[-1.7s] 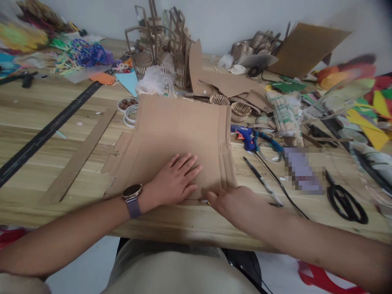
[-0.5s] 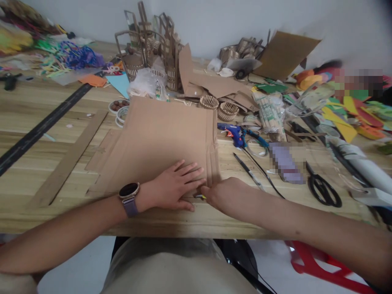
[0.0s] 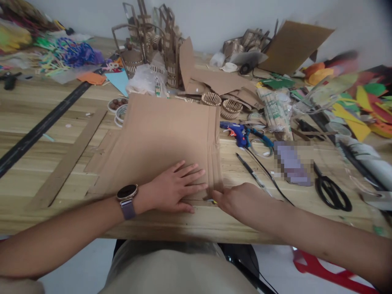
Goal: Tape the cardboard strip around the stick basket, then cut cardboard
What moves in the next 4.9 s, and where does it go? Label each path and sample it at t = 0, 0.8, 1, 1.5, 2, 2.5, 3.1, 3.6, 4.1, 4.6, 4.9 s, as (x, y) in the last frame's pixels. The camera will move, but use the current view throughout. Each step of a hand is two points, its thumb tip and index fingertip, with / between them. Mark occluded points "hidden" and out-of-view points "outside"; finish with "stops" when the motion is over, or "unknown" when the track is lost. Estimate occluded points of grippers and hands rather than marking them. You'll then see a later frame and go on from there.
yellow and black utility knife: (214, 202) (221, 202) (222, 202) (235, 204) (240, 205) (219, 200) (202, 200) (230, 204) (245, 205) (210, 202) (197, 199)
left hand: (194, 213)/(205, 187) (207, 212)/(220, 192) (208, 212)/(219, 193) (209, 212)/(224, 193) (207, 196)/(222, 193) (210, 188)/(219, 186) (206, 187)/(220, 185) (210, 188)/(221, 186) (209, 189)/(221, 187) (208, 188)/(220, 186) (205, 187)/(221, 183)
right hand: (231, 200)/(217, 198) (236, 200)/(225, 200) (238, 201)/(226, 199) (244, 200)/(236, 202) (245, 201)/(241, 204) (221, 201)/(221, 199) (219, 197)/(212, 199) (241, 201)/(232, 199) (246, 202)/(242, 202) (213, 203)/(214, 200) (202, 199)/(204, 199)

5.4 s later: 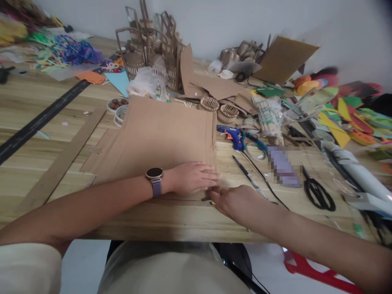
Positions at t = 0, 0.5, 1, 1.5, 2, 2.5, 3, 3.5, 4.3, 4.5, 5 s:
large brown cardboard sheets: (164, 148) (164, 148) (164, 148) (164, 148) (164, 148) (164, 148) (164, 148) (168, 156) (192, 149) (192, 151) (189, 174)
yellow and black utility knife: (212, 202) (243, 199) (188, 200) (187, 199) (200, 202) (245, 204) (219, 206) (235, 186) (256, 177) (253, 172) (259, 188)
left hand: (207, 189)/(219, 186) (207, 187)/(219, 185) (204, 185)/(217, 182) (206, 184)/(218, 181) (206, 184)/(217, 181) (201, 182)/(216, 182) (184, 179)/(192, 167) (106, 157)/(109, 144) (137, 156)/(145, 152) (138, 158)/(143, 151) (127, 168)/(132, 167)
right hand: (225, 198)/(217, 198) (242, 200)/(245, 202) (196, 200)/(197, 198) (202, 197)/(196, 196) (215, 197)/(209, 199) (249, 202)/(252, 206) (222, 206)/(210, 199) (222, 183)/(220, 176) (244, 176)/(247, 176) (243, 172)/(245, 172) (248, 196)/(251, 193)

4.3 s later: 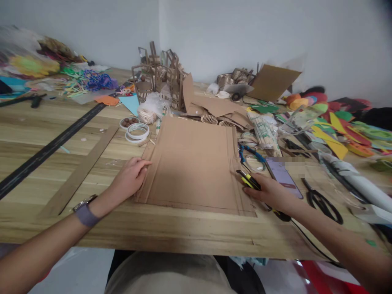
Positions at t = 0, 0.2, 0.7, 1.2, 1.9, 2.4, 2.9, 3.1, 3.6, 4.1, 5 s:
large brown cardboard sheets: (195, 162) (195, 164) (192, 184) (191, 163) (191, 159) stops
yellow and black utility knife: (256, 188) (253, 183) (260, 198) (249, 179) (188, 203) (186, 204) (187, 206) (193, 207) (209, 209) (228, 203) (188, 203)
left hand: (144, 169)/(151, 165) (146, 170)/(150, 164) (136, 179)/(140, 179) (142, 170)/(146, 167) (177, 187)/(181, 173) unknown
right hand: (245, 188)/(248, 188) (243, 183)/(245, 183) (249, 207)/(252, 204) (241, 180)/(240, 179) (188, 207)/(188, 200) (189, 205)/(185, 200) (195, 205)/(190, 203) (203, 205)/(195, 204) (222, 204)/(207, 203) (224, 206)/(217, 201) (187, 206)/(187, 201)

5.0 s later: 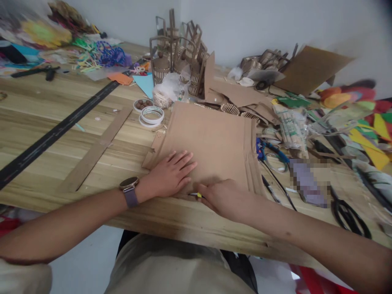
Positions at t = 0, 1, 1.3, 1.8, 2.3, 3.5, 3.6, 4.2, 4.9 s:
yellow and black utility knife: (200, 195) (215, 201) (224, 203) (229, 198) (198, 196) (199, 196) (200, 196) (215, 201) (250, 205)
right hand: (200, 198)/(200, 193) (223, 199)/(215, 198) (230, 201)/(223, 198) (225, 201)/(215, 192) (199, 199)/(199, 193) (200, 199)/(199, 194) (200, 199)/(199, 193) (220, 201)/(214, 199) (244, 208)/(237, 209)

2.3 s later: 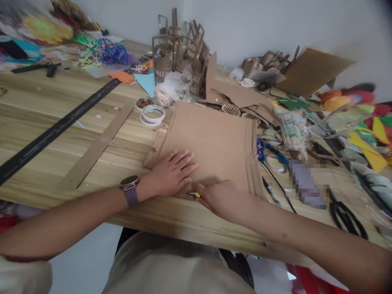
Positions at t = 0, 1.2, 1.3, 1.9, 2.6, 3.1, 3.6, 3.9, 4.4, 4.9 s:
yellow and black utility knife: (198, 195) (199, 195) (200, 195) (215, 201) (249, 205) (220, 198) (185, 196) (184, 196) (185, 196) (180, 197)
right hand: (199, 198)/(199, 192) (200, 198)/(199, 193) (200, 198)/(199, 192) (220, 200)/(214, 198) (243, 208)/(237, 209) (214, 200)/(210, 199) (186, 199)/(189, 195) (185, 200)/(188, 194) (187, 199)/(187, 193) (191, 200)/(182, 193)

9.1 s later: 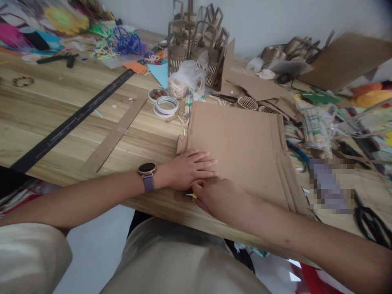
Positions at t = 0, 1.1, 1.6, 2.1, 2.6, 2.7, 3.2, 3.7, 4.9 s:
yellow and black utility knife: (195, 196) (226, 206) (196, 196) (193, 196) (232, 206) (239, 204) (189, 195) (187, 196) (220, 203)
right hand: (200, 196)/(200, 190) (238, 203)/(230, 201) (199, 197)/(200, 194) (201, 196)/(199, 190) (241, 205)/(233, 202) (241, 206)/(235, 202) (192, 196)/(195, 192) (199, 196)/(197, 193) (224, 203)/(224, 201)

